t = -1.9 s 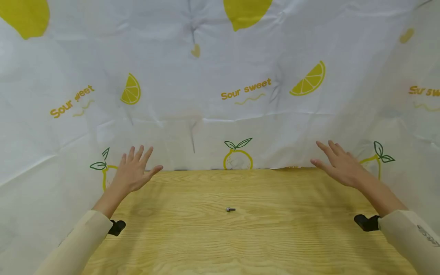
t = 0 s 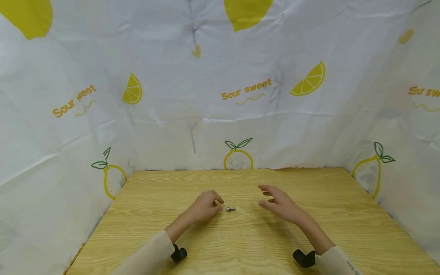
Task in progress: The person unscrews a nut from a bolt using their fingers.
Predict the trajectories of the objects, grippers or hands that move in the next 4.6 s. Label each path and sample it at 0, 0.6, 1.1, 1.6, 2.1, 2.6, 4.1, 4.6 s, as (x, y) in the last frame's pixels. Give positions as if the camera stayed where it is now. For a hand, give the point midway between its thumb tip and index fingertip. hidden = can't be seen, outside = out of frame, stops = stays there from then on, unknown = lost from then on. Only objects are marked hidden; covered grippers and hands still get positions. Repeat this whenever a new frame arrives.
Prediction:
small silver metal bolt: (231, 209) (232, 208) (234, 205) (235, 200) (236, 197) (235, 196) (234, 193) (236, 192)
small silver hex nut: (230, 209) (230, 208) (232, 206) (234, 200) hidden hidden (234, 193) (235, 192)
left hand: (229, 207) (236, 211) (238, 208) (240, 202) (242, 198) (242, 199) (239, 195) (239, 195)
right hand: (264, 194) (256, 198) (249, 197) (243, 196) (241, 199) (241, 199) (239, 196) (238, 195)

